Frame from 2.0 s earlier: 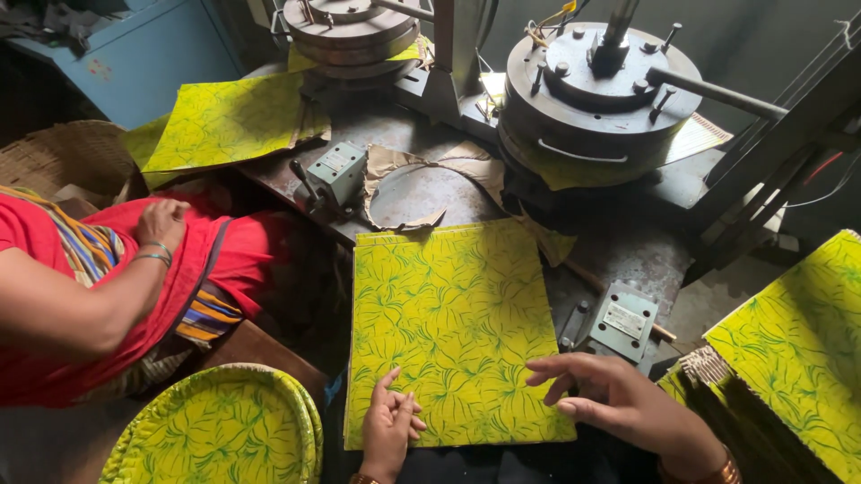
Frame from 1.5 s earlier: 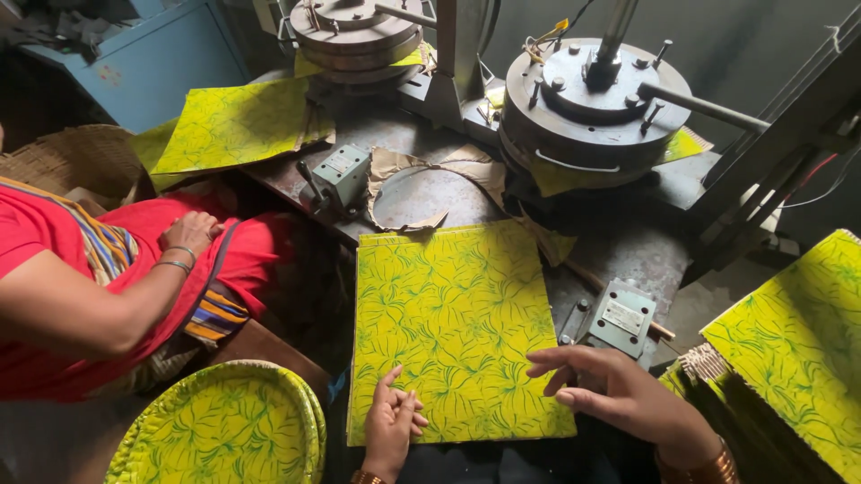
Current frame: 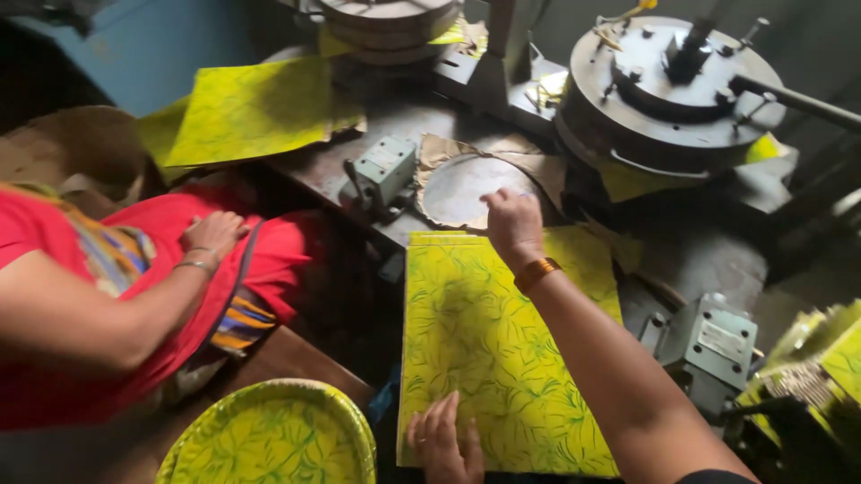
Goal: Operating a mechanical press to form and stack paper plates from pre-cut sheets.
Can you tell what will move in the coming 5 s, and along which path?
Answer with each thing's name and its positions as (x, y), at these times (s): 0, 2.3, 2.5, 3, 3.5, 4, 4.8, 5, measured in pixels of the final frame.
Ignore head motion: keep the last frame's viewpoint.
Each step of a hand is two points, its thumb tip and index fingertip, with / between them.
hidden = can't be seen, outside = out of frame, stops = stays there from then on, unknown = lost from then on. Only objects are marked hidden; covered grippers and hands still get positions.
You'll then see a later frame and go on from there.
brown paper offcut ring: (487, 181) outside hidden hidden hidden hidden hidden hidden
yellow paper trim strip: hidden hidden hidden hidden hidden (591, 192) (438, 213) (436, 233)
left hand: (470, 422)/(453, 395) (473, 411)/(471, 394) (483, 425)/(479, 405) (485, 430)/(482, 411) (603, 268)/(596, 259) (598, 212)/(603, 207) (387, 267)/(394, 279) (441, 255)/(429, 255)
right hand: (494, 211)/(489, 204) outside outside (717, 330)/(740, 294) (749, 297)/(751, 291) (758, 302)/(757, 297) (743, 308)/(740, 305) (734, 329)/(731, 325)

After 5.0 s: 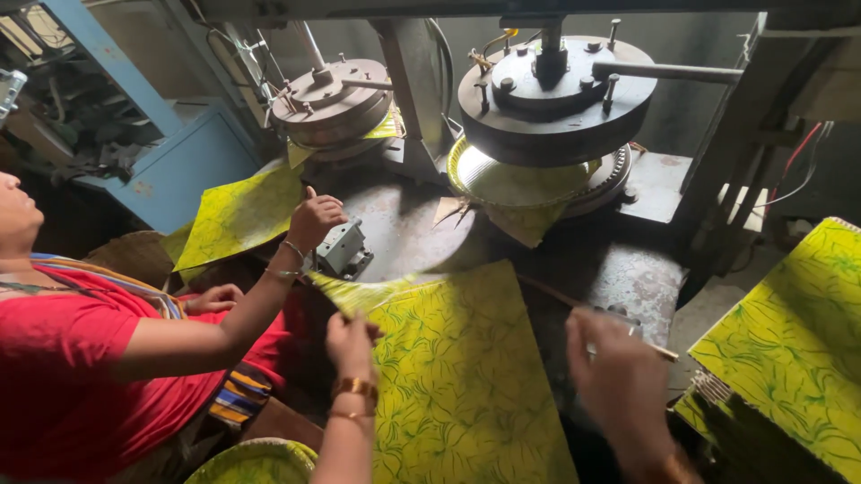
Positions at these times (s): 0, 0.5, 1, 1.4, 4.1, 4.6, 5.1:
yellow-green paper plate: (522, 175) (526, 175) (478, 329) (474, 356) outside stops
yellow-green paper sheet / plate: (460, 383) (460, 383) (460, 383) (460, 383) (442, 371) (404, 414) (458, 258)
yellow paper trim strip: (370, 289) (457, 262) hidden hidden hidden hidden hidden
paper corner offcut: (527, 226) (534, 230) (399, 369) (359, 348) hidden hidden hidden
left hand: (358, 308)/(353, 311) (524, 228)/(526, 231) (396, 360)/(412, 333) (371, 346)/(383, 334) (360, 413)/(337, 415) (302, 471)/(305, 449) (379, 445)/(399, 449)
right hand: (573, 324)/(577, 321) (585, 340)/(590, 333) (564, 394)/(568, 335) (586, 383)/(584, 376) outside outside/(569, 417) (574, 280)/(570, 280)

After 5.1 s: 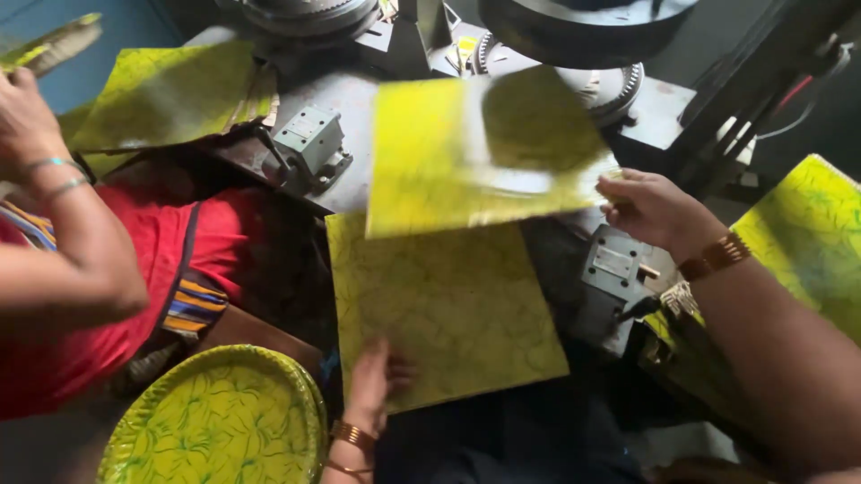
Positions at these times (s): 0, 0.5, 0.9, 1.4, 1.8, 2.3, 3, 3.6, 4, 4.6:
yellow-green paper sheet / plate: (484, 151) (555, 83) (562, 77) (585, 65) (577, 78) (595, 79) (576, 126) stops
left hand: (382, 340)/(399, 345) (403, 356)/(407, 347) (402, 358)/(406, 348) (494, 214)/(465, 189) (546, 135)/(505, 115) (541, 133)/(519, 110) (446, 236)/(426, 215) (424, 350)/(405, 323) stops
right hand: (604, 183)/(599, 183) (566, 140)/(559, 142) (559, 132)/(547, 141) (600, 266)/(563, 274) (600, 281)/(564, 281) (606, 287)/(567, 289) (575, 322)/(549, 315) (566, 323)/(541, 315) stops

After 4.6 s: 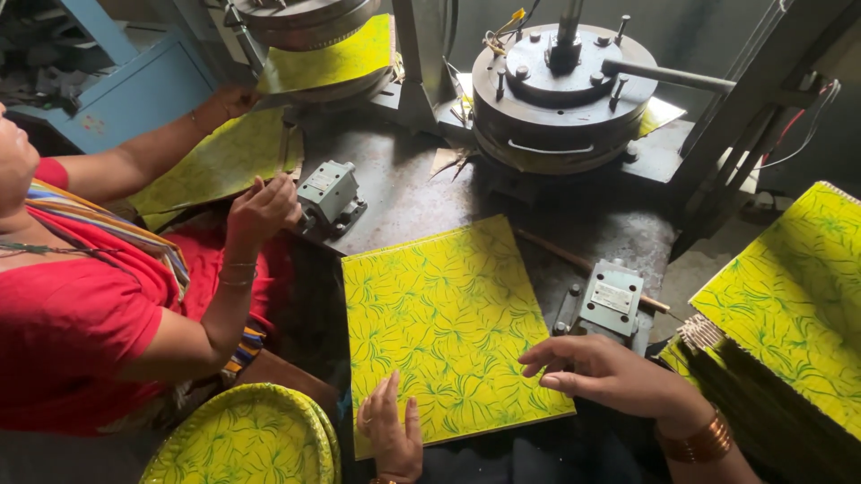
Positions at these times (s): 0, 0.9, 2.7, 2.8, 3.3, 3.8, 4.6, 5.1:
stack of yellow-green sheets: (452, 332) (452, 332) (452, 332) (452, 332) (435, 330) (423, 360) (483, 358) (476, 361)
yellow-green patterned sheet: hidden hidden hidden hidden hidden hidden (353, 357) (395, 348)
left hand: (414, 401)/(394, 374) (414, 402)/(393, 375) outside outside (368, 348)/(318, 332) (335, 384)/(323, 372) (266, 431)/(272, 405) (300, 405)/(300, 386)
right hand: (546, 376)/(523, 360) (589, 327)/(578, 319) outside/(860, 419) outside/(852, 435) (712, 479)/(700, 450) (606, 459)/(598, 423) (617, 415)/(605, 383) (582, 434)/(566, 427)

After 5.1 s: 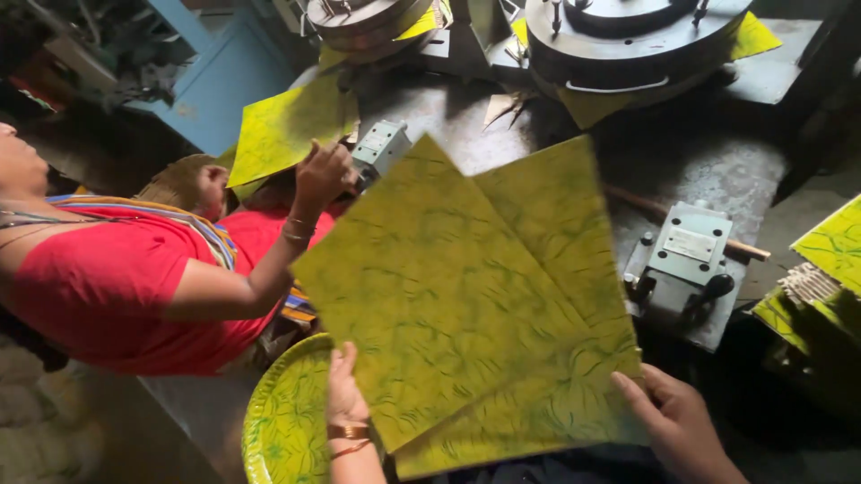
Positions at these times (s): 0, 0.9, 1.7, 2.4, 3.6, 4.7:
yellow-green paper sheet / plate: (619, 102) (619, 102) (619, 102) (619, 102) (619, 102) (618, 58)
stack of yellow-green sheets: (518, 309) (498, 310) (500, 290) stops
yellow-green patterned sheet: (437, 296) (476, 333) (461, 308) stops
yellow paper trim strip: hidden hidden hidden hidden (582, 112) (432, 208)
left hand: (350, 344)/(353, 328) (377, 345)/(366, 323) (514, 243)/(514, 229) (566, 330)/(566, 330) (564, 140)/(572, 133) (623, 138)/(624, 92)
right hand: (622, 383)/(607, 376) (626, 386)/(641, 364) (672, 268)/(679, 237) (592, 389)/(579, 375) (674, 203)/(676, 196) (667, 212)/(673, 208)

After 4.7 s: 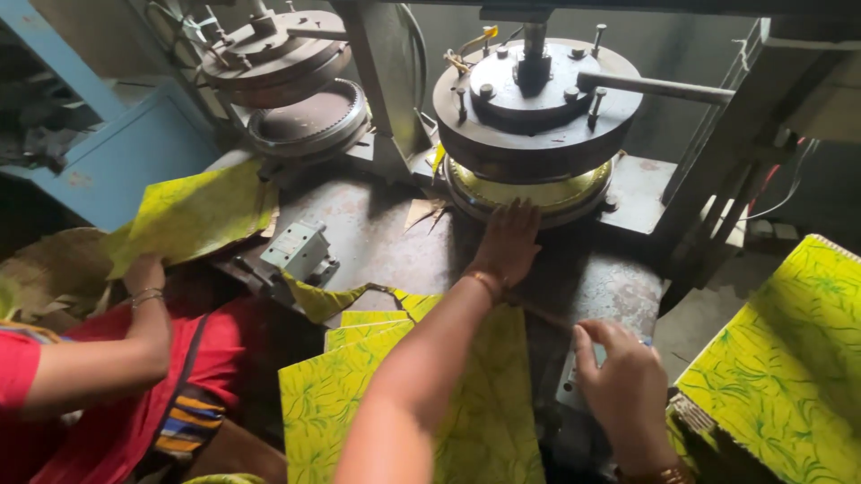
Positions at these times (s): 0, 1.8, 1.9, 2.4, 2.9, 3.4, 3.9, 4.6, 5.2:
yellow-green paper sheet / plate: (527, 186) outside outside outside outside outside stops
yellow-green patterned sheet: (390, 417) (390, 417) (390, 417) (390, 417) (390, 417) (398, 446) outside (301, 479) (382, 479)
left hand: (538, 247)/(536, 208) outside outside outside outside (323, 466)/(294, 458) outside outside outside

